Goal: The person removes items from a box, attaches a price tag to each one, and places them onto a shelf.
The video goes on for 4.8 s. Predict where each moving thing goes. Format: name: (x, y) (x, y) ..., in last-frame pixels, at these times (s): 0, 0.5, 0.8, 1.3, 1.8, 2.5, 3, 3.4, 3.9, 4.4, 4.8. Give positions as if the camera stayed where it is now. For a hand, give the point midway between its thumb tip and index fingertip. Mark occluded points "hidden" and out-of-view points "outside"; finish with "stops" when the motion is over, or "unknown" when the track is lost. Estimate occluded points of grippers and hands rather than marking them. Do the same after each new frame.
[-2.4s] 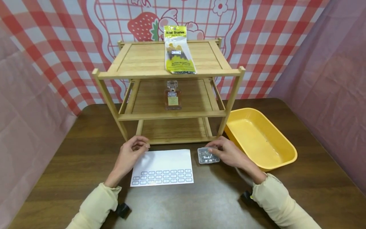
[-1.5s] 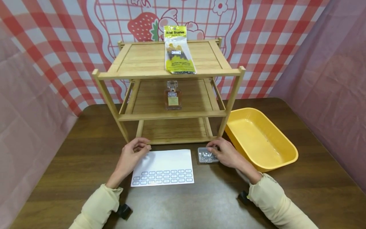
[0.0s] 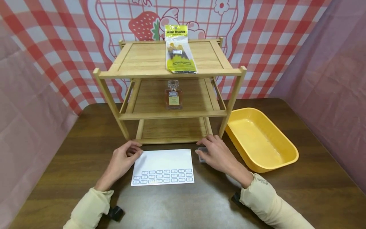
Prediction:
white sheet of price labels: (163, 167) (163, 167) (163, 167) (163, 167) (163, 166) (163, 166) (163, 165) (163, 163) (164, 160) (167, 158) (170, 155)
small blue-bordered price sticker: (145, 172) (145, 172) (145, 172) (145, 172) (145, 173) (145, 173) (145, 172) (144, 170) (146, 167) (148, 165) (149, 162)
right hand: (200, 148) (193, 151) (190, 151) (188, 151) (187, 151) (187, 151) (185, 148) (187, 146) (190, 145) (194, 143) (198, 140)

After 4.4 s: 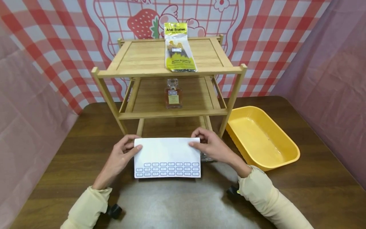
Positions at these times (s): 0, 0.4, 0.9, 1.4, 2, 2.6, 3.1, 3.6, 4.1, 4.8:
white sheet of price labels: (167, 157) (170, 154) (173, 149) (167, 148) (164, 149) (161, 151) (161, 151) (161, 152) (164, 151) (163, 155)
small blue-bordered price sticker: (148, 165) (149, 162) (152, 158) (157, 158) (164, 160) (165, 160) (166, 160) (167, 160) (166, 161) (164, 163)
left hand: (146, 142) (148, 142) (153, 148) (158, 147) (163, 146) (164, 147) stops
right hand: (194, 142) (198, 139) (203, 132) (186, 148) (171, 158) (172, 160) (172, 159) (173, 159) (173, 161) (171, 163)

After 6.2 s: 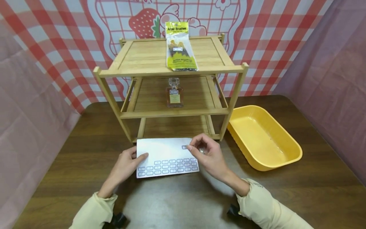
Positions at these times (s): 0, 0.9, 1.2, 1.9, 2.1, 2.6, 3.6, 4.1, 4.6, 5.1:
small blue-bordered price sticker: (185, 147) (187, 146) (188, 146) (189, 146) (189, 146) (187, 147) (189, 149) (194, 150) (201, 150) (205, 151)
left hand: (151, 152) (148, 160) (148, 159) (149, 152) (157, 150) (181, 147) (189, 148) (195, 148) (201, 148) (205, 149)
right hand: (193, 147) (196, 146) (196, 146) (197, 146) (197, 146) (195, 147) (197, 149) (203, 148) (209, 148) (213, 149)

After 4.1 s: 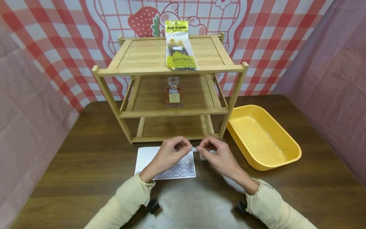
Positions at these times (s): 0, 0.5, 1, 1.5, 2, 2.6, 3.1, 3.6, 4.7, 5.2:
small blue-bordered price sticker: (194, 149) (201, 150) (205, 151) (207, 151) stops
left hand: (195, 148) (201, 148) (205, 149) stops
right hand: (202, 148) (208, 148) (212, 149) (214, 150) stops

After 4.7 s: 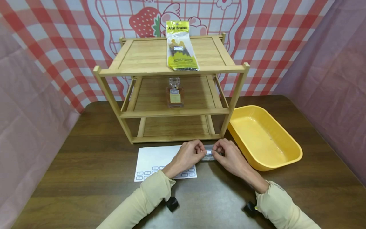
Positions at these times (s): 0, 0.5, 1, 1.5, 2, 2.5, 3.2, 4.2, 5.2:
small clear plastic box: (209, 154) (209, 154) (210, 153) (211, 153) (210, 153) (209, 152) (205, 147) (195, 142) (190, 136)
small blue-bordered price sticker: (209, 152) (209, 152) (209, 152) (209, 152) (209, 153) (207, 152) (203, 147) (193, 141) (188, 135)
left hand: (208, 151) (208, 151) (207, 150) (208, 151) (208, 151) (205, 150) (194, 147) (165, 136) (140, 126)
right hand: (217, 151) (217, 150) (219, 150) (217, 151) (217, 151) (216, 151) (212, 147) (202, 141) (197, 135)

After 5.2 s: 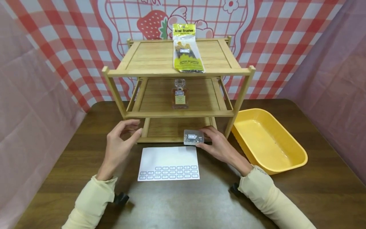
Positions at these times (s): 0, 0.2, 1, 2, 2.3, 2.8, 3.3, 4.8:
small clear plastic box: (194, 137) (194, 137) (192, 134) (191, 134) (190, 134) (188, 132) (186, 130) (181, 127)
small blue-bordered price sticker: (192, 136) (191, 136) (190, 133) (188, 133) (188, 132) (186, 131) (183, 129) (179, 127)
left hand: (145, 126) (140, 124) (126, 117) (129, 111) stops
right hand: (201, 137) (201, 136) (199, 134) (197, 134) (197, 133) (195, 131) (192, 129) (187, 126)

